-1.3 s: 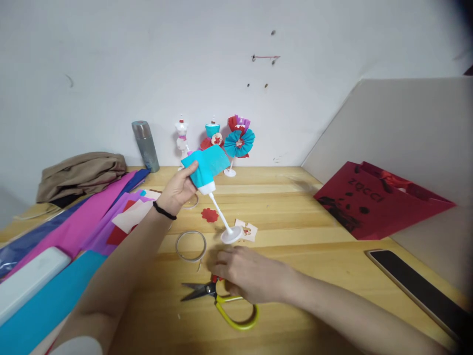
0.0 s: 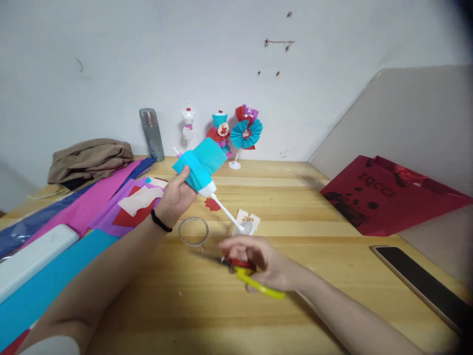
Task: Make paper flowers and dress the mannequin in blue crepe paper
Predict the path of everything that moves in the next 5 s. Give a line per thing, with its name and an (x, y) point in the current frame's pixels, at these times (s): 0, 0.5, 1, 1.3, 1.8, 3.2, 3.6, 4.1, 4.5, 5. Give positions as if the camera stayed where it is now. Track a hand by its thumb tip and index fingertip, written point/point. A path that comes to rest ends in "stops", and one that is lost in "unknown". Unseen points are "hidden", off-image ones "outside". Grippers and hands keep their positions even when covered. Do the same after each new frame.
blue crepe paper piece: (202, 164) (218, 171) (223, 174) (222, 176) (226, 179) (224, 180) (223, 181) (226, 182) (224, 180) (227, 183)
bare white mini mannequin on stand: (208, 189) (218, 200) (218, 207) (218, 207) (220, 210) (218, 212) (218, 212) (218, 214) (217, 213) (219, 217)
scissors with red and yellow handles: (236, 268) (261, 221) (242, 213) (240, 216) (240, 216) (240, 219) (241, 221) (240, 224) (241, 227) (244, 221)
left hand: (192, 160)/(196, 149) (209, 165)/(215, 152) (212, 169)/(220, 159) (213, 169)/(221, 161) (217, 173)/(226, 175) (212, 170)/(225, 168) (213, 170)/(226, 169) (213, 172)/(228, 174) (211, 171)/(225, 169) (214, 177)/(229, 179)
right hand: (238, 289)/(220, 250) (251, 229)/(248, 216) (229, 217)/(229, 215) (227, 222)/(231, 218) (226, 223)/(232, 220) (227, 218)/(230, 222) (226, 219)/(231, 225) (223, 224)/(229, 227) (226, 227)/(227, 228) (235, 219)/(227, 225)

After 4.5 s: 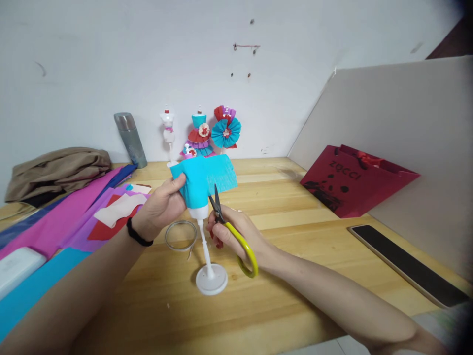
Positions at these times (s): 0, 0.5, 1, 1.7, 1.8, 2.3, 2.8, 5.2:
blue crepe paper piece: (203, 177) (206, 180) (199, 174) (193, 172) (191, 169) (172, 164) (170, 164) (200, 183)
bare white mini mannequin on stand: (199, 212) (200, 216) (197, 209) (192, 208) (192, 209) (212, 177) (222, 155) (232, 148)
scissors with red and yellow handles: (224, 224) (226, 217) (225, 224) (215, 229) (215, 230) (227, 214) (228, 179) (212, 267)
left hand: (189, 170)/(203, 167) (191, 175)/(208, 176) (188, 169)/(197, 158) (164, 154)/(181, 153) (160, 157)/(172, 154) (150, 160)/(153, 152) (149, 159)/(148, 155) (183, 172)/(195, 180)
right hand: (209, 226)/(212, 228) (215, 216)/(211, 224) (204, 233)/(208, 225) (204, 235)/(206, 229) (204, 233)/(206, 229) (213, 215)/(215, 210) (221, 181)/(222, 179) (200, 193)/(205, 184)

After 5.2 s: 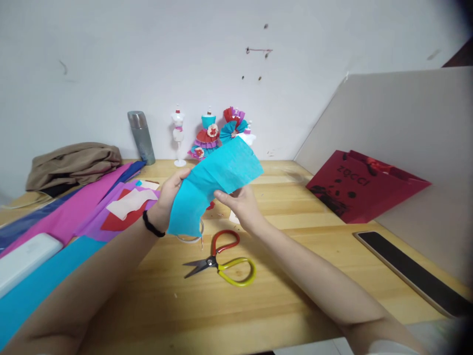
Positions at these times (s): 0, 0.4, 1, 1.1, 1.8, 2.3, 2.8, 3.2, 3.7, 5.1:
blue crepe paper piece: (211, 180) (208, 187) (223, 186) (224, 186) (224, 186) (225, 198) (242, 172) (241, 170) (219, 177) (219, 175)
left hand: (195, 170)/(207, 178) (191, 165)/(218, 173) (206, 179)/(214, 163) (208, 184)/(215, 162) (210, 178)/(208, 169) (212, 178)/(208, 156) unknown
right hand: (212, 190)/(216, 182) (223, 190)/(223, 187) (241, 188)/(238, 177) (241, 187)/(238, 176) (237, 182)/(239, 179) (236, 184)/(236, 181) (260, 163)/(263, 160) (290, 153)/(267, 149) (259, 166)/(253, 162) (264, 166)/(264, 161)

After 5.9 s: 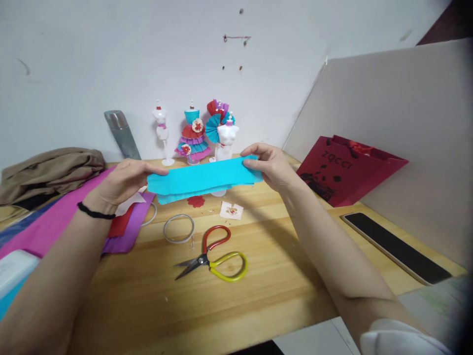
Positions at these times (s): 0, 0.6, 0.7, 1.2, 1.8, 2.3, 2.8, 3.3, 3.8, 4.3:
blue crepe paper piece: (205, 177) (206, 177) (206, 177) (216, 197) (214, 207) (214, 200) (213, 208) (214, 215) (222, 200) (219, 192)
left hand: (153, 165)/(165, 172) (169, 170)/(170, 171) (170, 171)/(172, 166) (182, 215)/(196, 186) (214, 204)/(214, 209) (209, 196)/(203, 205) (207, 198)/(191, 208) (201, 207)/(182, 211) (181, 197)/(192, 191) (184, 179)/(190, 177)
right hand: (241, 163)/(244, 157) (240, 163)/(240, 153) (240, 164)/(239, 154) (235, 180)/(230, 174) (233, 187)/(227, 180) (235, 174)/(232, 166) (224, 194)/(219, 186) (224, 202)/(229, 209) (232, 191)/(239, 197) (232, 182)/(241, 185)

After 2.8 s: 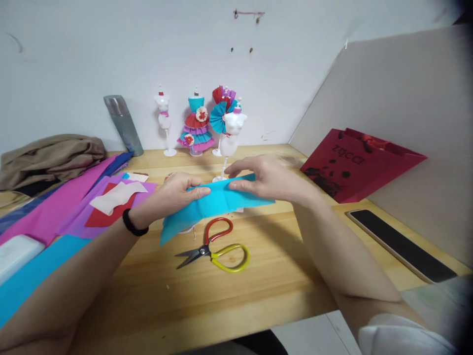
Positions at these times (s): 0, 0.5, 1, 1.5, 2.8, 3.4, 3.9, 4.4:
blue crepe paper piece: (217, 200) (217, 206) (226, 192) (223, 184) (228, 199) (226, 194) (226, 194) (194, 200)
left hand: (210, 189)/(193, 199) (204, 198)/(184, 202) (184, 188)/(194, 181) (186, 169)/(193, 167) (178, 184)/(186, 185) (191, 184)/(188, 191) (194, 172)/(180, 188) (181, 166)/(195, 197)
right hand: (228, 185)/(223, 177) (228, 194)/(233, 201) (237, 182)/(244, 189) (238, 174)/(246, 177) (230, 186)/(232, 195) (234, 182)/(235, 190) (232, 182)/(234, 189) (227, 183)/(219, 184)

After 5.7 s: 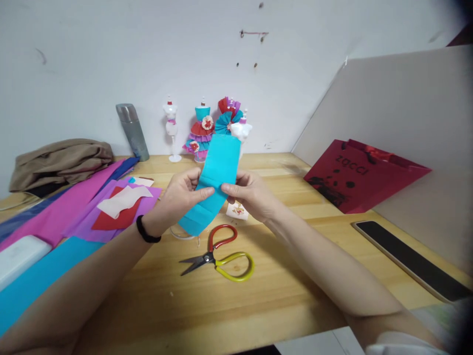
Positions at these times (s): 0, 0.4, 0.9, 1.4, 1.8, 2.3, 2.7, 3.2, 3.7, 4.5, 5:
blue crepe paper piece: (212, 183) (214, 196) (184, 195) (177, 186) (181, 172) (190, 185) (192, 185) (191, 186) (185, 190) (183, 194) (185, 194)
scissors with red and yellow handles: (216, 257) (216, 257) (215, 259) (213, 258) (235, 205) (235, 199) stops
left hand: (222, 191)/(220, 179) (223, 193)/(222, 189) (199, 168)/(195, 168) (190, 169)/(188, 168) (187, 175)/(189, 174) (197, 188)/(200, 186) (198, 190)/(203, 190) (198, 190)/(201, 189) (197, 188)/(197, 189) (198, 181)/(198, 184) (198, 182)/(199, 186)
right hand: (217, 188)/(218, 185) (217, 184)/(224, 189) (233, 250)/(221, 245) (229, 260)/(211, 258) (247, 232)/(230, 214) (241, 214)/(228, 208) (236, 215)/(225, 208) (228, 215)/(230, 206) (228, 215)/(233, 205) (226, 212)/(231, 205) (232, 217)/(228, 207)

